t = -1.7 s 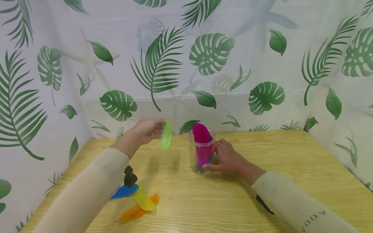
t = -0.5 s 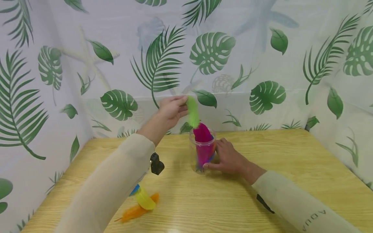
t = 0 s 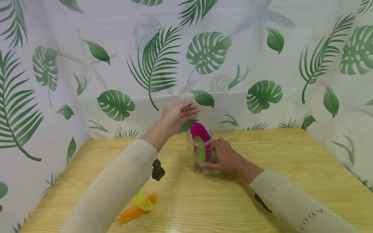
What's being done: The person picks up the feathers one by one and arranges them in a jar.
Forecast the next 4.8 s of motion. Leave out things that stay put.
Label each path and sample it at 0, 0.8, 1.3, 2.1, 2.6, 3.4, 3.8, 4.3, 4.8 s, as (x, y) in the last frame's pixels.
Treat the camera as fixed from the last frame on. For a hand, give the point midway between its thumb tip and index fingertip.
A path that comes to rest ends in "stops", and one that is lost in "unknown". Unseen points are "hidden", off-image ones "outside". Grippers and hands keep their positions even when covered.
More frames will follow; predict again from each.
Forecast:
yellow feather: (143, 201) (143, 201) (143, 201) (143, 201) (143, 201) (143, 201) (137, 202) (156, 173) (158, 176)
left hand: (197, 104) (179, 115) (168, 132) (161, 162) (150, 167) (144, 175) (144, 174) (150, 162) (156, 172)

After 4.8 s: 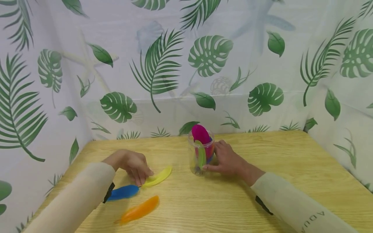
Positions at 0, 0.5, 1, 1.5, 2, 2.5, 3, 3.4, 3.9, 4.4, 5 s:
yellow feather: (159, 177) (161, 176) (161, 173) (158, 163) (159, 162) (160, 160) (166, 159) (170, 158) (170, 152) (172, 146) (176, 142)
left hand: (157, 173) (160, 177) (158, 167) (158, 165) (163, 163) (166, 162) (171, 161) (175, 160) (176, 153) (176, 148) (181, 143)

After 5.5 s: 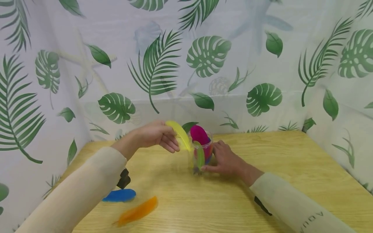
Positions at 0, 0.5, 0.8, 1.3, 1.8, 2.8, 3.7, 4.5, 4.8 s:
yellow feather: (181, 134) (190, 123) (190, 123) (198, 153) stops
orange feather: (138, 212) (138, 212) (138, 212) (138, 212) (138, 212) (138, 212) (138, 212) (151, 211) (152, 210)
left hand: (184, 135) (193, 125) (192, 124) (192, 125) (186, 131) (170, 173) (164, 189) (166, 184) (166, 184)

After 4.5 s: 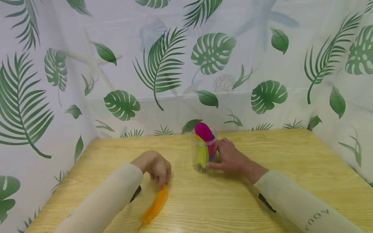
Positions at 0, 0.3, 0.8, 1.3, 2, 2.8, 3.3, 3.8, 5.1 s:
orange feather: (156, 206) (156, 206) (154, 207) (155, 206) (160, 206) (159, 200) (163, 185) (167, 174) (167, 165)
left hand: (170, 180) (171, 180) (169, 182) (169, 183) (170, 181) (168, 179) (169, 166) (172, 161) (175, 154)

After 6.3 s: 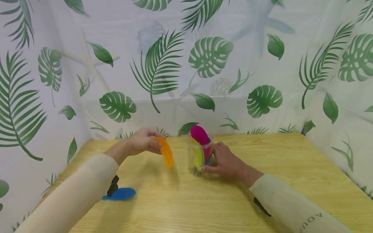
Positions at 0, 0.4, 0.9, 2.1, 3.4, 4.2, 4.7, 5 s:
orange feather: (167, 151) (168, 146) (169, 138) (187, 123) (194, 154) stops
left hand: (171, 141) (172, 136) (173, 128) (187, 111) (184, 125) (172, 148) (163, 161) (159, 166)

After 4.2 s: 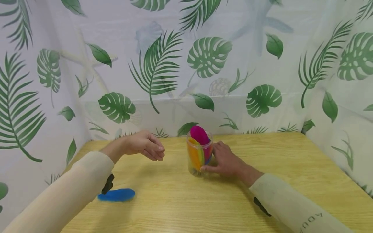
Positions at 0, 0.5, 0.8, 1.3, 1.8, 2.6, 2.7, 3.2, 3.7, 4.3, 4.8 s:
blue feather: (118, 195) (118, 195) (118, 195) (118, 195) (117, 195) (128, 176) (129, 179) (134, 176) (145, 174) (152, 170) (159, 162)
left hand: (171, 148) (163, 161) (158, 166) (150, 174) (141, 183) (152, 169) (152, 168) (157, 164) (161, 155) (164, 154) (169, 145)

